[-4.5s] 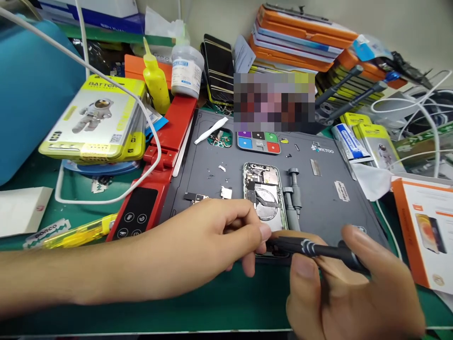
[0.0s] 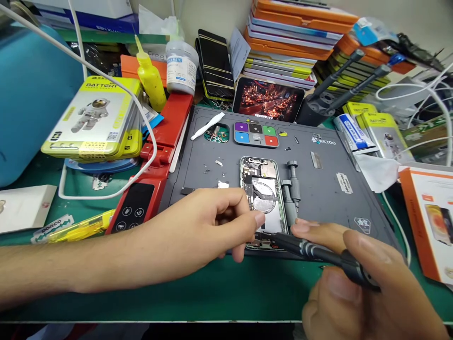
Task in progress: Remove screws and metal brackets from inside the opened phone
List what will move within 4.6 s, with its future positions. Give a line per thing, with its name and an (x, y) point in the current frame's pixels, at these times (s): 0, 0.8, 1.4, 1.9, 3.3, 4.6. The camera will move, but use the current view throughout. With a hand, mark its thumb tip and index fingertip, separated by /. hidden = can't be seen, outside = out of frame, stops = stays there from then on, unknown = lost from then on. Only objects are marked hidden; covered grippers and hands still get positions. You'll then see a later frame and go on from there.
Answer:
dark gray ribbed precision screwdriver: hidden (312, 250) (309, 248) (406, 301) hidden (385, 274)
left hand: (270, 219)/(242, 239) (266, 211)/(245, 239) (277, 244)/(254, 238) (274, 244)/(265, 247) (271, 243)/(278, 251) (274, 244)/(279, 256)

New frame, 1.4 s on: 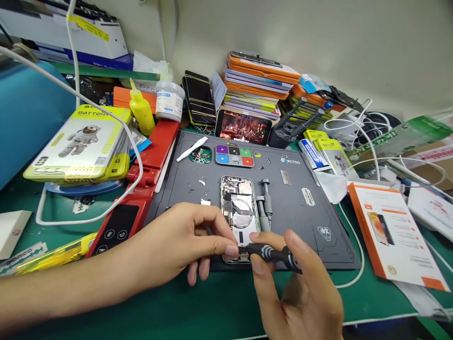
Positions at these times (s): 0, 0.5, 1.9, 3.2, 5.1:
dark gray ribbed precision screwdriver: (269, 253) (322, 283) hidden (317, 267) hidden
left hand: (247, 253)/(230, 250) (244, 254)/(238, 258) (243, 252)/(249, 260) (245, 254)/(250, 264) (246, 260)/(250, 274)
right hand: (265, 254)/(300, 239) (309, 284)/(386, 251) unknown

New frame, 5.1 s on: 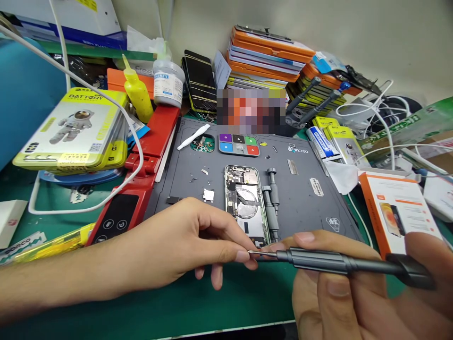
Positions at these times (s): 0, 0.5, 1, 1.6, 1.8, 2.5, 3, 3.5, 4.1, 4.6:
dark gray ribbed precision screwdriver: hidden hidden (287, 249) (273, 238) (270, 238) (258, 238) (259, 233) (257, 234) (258, 237) (254, 237)
left hand: (254, 252)/(259, 266) (248, 210)/(248, 226) (228, 179)/(229, 200) (235, 188)/(230, 212) (235, 190)/(232, 216) (234, 193)/(233, 216) (241, 193)/(235, 222) (245, 193)/(227, 228) (249, 217)/(222, 253) (243, 276)/(229, 285)

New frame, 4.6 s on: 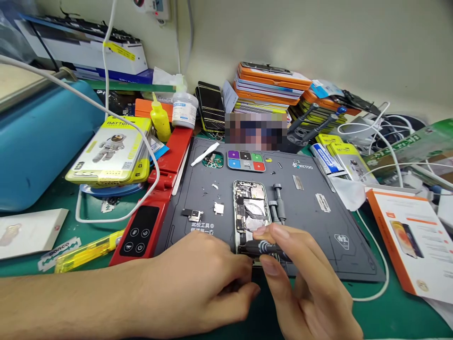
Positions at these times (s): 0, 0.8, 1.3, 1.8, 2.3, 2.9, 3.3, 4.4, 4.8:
dark gray ribbed precision screwdriver: hidden hidden hidden hidden (369, 272) (316, 220) stops
gray precision screwdriver: (280, 206) (280, 206) (280, 206) (280, 206) (280, 206) (280, 206) (280, 206) (296, 205) (291, 199)
gray precision screwdriver: (275, 217) (275, 217) (275, 217) (275, 217) (275, 217) (275, 217) (289, 236) (296, 215) (281, 212)
left hand: (252, 288)/(238, 297) (253, 298)/(245, 295) (257, 337)/(242, 323) outside/(233, 330) (256, 317)/(230, 315) (255, 305)/(228, 306) stops
right hand: (267, 256)/(280, 230) (263, 255)/(282, 233) (270, 257)/(287, 237) (262, 256)/(293, 241) (338, 238)/(398, 206) (292, 220)/(295, 231) (297, 224)/(297, 227) (291, 215)/(302, 198) (281, 212)/(275, 213)

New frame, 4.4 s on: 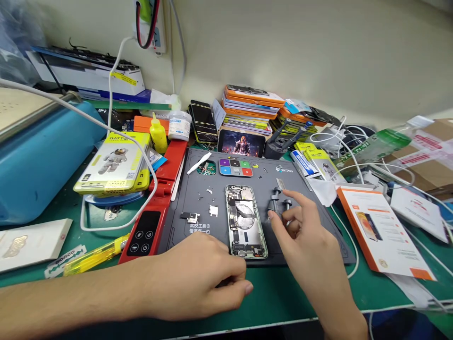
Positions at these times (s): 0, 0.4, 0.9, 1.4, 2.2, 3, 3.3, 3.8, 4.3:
gray precision screwdriver: (278, 203) (274, 198) (277, 202) (319, 221) (299, 233) (285, 228) (282, 227) (280, 227) (304, 250)
gray precision screwdriver: (275, 209) (265, 208) (263, 221) stops
left hand: (247, 290)/(225, 291) (246, 290)/(226, 292) (250, 281)/(225, 284) (257, 234)/(237, 249) (251, 248)/(252, 252) (256, 251)/(255, 257) (258, 252)/(253, 258) (259, 256)/(260, 257) (232, 202)/(229, 225)
right hand: (273, 210)/(281, 196) (265, 209)/(261, 210) (272, 197)/(278, 203) (325, 217)/(328, 200) (303, 231)/(320, 210) (296, 220)/(298, 200) (294, 220)/(295, 199) (293, 218)/(292, 196) (285, 251)/(289, 226)

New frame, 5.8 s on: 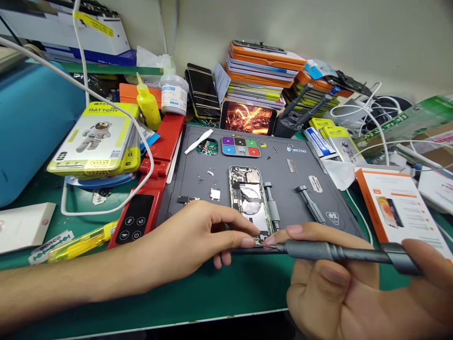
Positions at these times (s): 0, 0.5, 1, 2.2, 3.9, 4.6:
gray precision screwdriver: (329, 251) (329, 249) (328, 253) (298, 234) (271, 237) (269, 243)
left hand: (258, 240)/(263, 239) (261, 252)/(262, 253) (260, 253)/(255, 253) (244, 193)/(244, 207) (212, 133)/(221, 144) (230, 189)/(225, 192)
right hand: (319, 251)/(411, 239) (311, 246)/(402, 232) (315, 253)/(415, 243) (291, 238)/(300, 217) (289, 245)/(303, 227) (276, 246)/(288, 240)

